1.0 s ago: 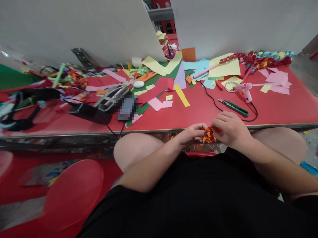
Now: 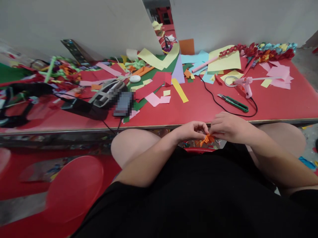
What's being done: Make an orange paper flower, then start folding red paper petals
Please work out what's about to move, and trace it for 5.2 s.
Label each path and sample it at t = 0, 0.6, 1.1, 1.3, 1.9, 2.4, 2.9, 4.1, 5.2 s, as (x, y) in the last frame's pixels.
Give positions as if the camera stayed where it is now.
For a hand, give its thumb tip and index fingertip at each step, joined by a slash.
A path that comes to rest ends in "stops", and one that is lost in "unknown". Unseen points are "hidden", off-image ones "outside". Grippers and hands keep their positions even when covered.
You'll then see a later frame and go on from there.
orange paper flower: (207, 139) (206, 135) (203, 130) (202, 128) (203, 126) (210, 137) (212, 143) (210, 138) (208, 140)
left hand: (208, 140)/(206, 134) (206, 135)/(204, 129) (203, 129)/(198, 125) (201, 127)/(196, 124) (201, 125)/(205, 121) (209, 136)/(209, 133) (211, 141)/(211, 139) unknown
right hand: (210, 134)/(211, 138) (208, 131)/(208, 134) (208, 128)/(204, 131) (209, 129)/(204, 130) (211, 126)/(208, 124) (209, 133)/(203, 135) (211, 139)/(209, 141) (211, 132)/(204, 133) (211, 132)/(207, 136)

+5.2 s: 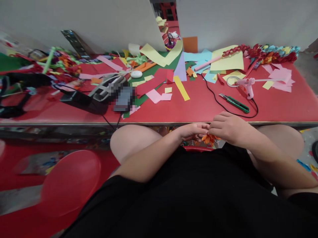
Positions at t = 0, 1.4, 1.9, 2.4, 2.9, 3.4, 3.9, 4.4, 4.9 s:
orange paper flower: (209, 139) (199, 120) (201, 118) (203, 115) (202, 116) (201, 116) (200, 115) (204, 120) (204, 116)
left hand: (210, 134)/(211, 132) (202, 118)/(200, 119) (200, 116)/(195, 115) (201, 116)/(197, 114) (200, 117)/(196, 116) (200, 116)/(195, 117) (200, 115)/(194, 115) (199, 111)/(200, 108) (202, 112)/(202, 112)
right hand: (211, 131)/(207, 135) (208, 120)/(209, 117) (208, 117)/(207, 117) (207, 115)/(211, 113) (206, 113)/(207, 114) (205, 116)/(206, 114) (206, 115)/(205, 113) (208, 117)/(203, 114) (207, 112)/(204, 110)

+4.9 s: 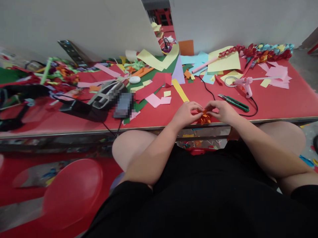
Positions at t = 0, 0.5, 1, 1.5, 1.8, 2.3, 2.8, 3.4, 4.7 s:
left hand: (203, 114)/(203, 113) (200, 110)/(202, 111) (200, 111)/(202, 110) (200, 108)/(202, 109) (200, 108)/(202, 107) (201, 106)/(202, 108) (205, 113)/(205, 109) (210, 116)/(203, 108) (201, 111)/(200, 111)
right hand: (207, 113)/(204, 112) (208, 112)/(204, 112) (208, 111)/(204, 111) (212, 110)/(208, 108) (208, 109)/(208, 107) (209, 109)/(205, 106) (209, 106)/(206, 104) (207, 107)/(208, 105) (207, 112)/(204, 111)

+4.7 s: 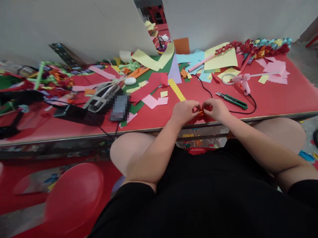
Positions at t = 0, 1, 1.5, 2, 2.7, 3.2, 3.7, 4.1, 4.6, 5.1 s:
orange paper flower: (201, 114) (206, 125) (206, 126) (204, 114) (208, 114) (216, 119) (216, 119) (212, 120) (217, 125) (216, 126)
left hand: (199, 111)/(198, 111) (204, 118)/(206, 121) (204, 118)/(206, 121) (207, 123)/(204, 110) (206, 122)/(210, 117) (208, 132)/(203, 110) (207, 127)/(205, 118) (207, 120)/(203, 119) (201, 116)/(203, 116) (208, 125)/(207, 126)
right hand: (205, 111)/(202, 110) (207, 123)/(206, 121) (208, 125)/(204, 122) (206, 117)/(204, 113) (207, 115)/(203, 113) (214, 119)/(207, 120) (211, 119)/(208, 119) (213, 123)/(210, 120) (217, 131)/(217, 125) (217, 132)/(214, 128)

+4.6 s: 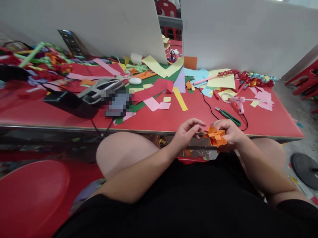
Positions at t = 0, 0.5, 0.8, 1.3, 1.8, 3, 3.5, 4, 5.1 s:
orange paper flower: (216, 136) (214, 138) (215, 136) (215, 136) (210, 133) (211, 128) (206, 129) (206, 127) (200, 130)
left hand: (203, 127)/(203, 127) (208, 135)/(206, 136) (207, 136)/(204, 135) (209, 136)/(204, 136) (208, 132)/(203, 131) (205, 135)/(202, 125) (206, 135)/(206, 128) (205, 136)/(203, 132) (203, 137)/(204, 118)
right hand: (215, 142)/(215, 137) (215, 143)/(212, 139) (214, 140)/(212, 136) (213, 139)/(211, 137) (210, 138)/(210, 135) (212, 127)/(202, 126) (206, 128)/(201, 127) (205, 127)/(201, 126) (199, 134)/(200, 131)

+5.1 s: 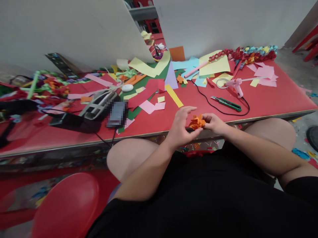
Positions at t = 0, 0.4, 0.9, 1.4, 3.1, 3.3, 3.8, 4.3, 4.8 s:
orange paper flower: (197, 123) (200, 134) (200, 143) (202, 130) (195, 115) (196, 116) (199, 117) (187, 110) (185, 109)
pink hot glue gun: (236, 85) (236, 85) (236, 85) (236, 85) (236, 85) (236, 85) (235, 84) (240, 87) (220, 110)
left hand: (201, 129)/(198, 110) (198, 129)/(203, 123) (197, 135)/(200, 136) (199, 137)/(204, 125) (193, 121)/(190, 111) (194, 122)/(190, 112) (194, 125)/(192, 114) (183, 115)/(182, 106) (182, 116)/(180, 106)
right hand: (197, 128)/(198, 124) (200, 137)/(198, 137) (201, 142)/(197, 142) (201, 129)/(197, 131) unknown

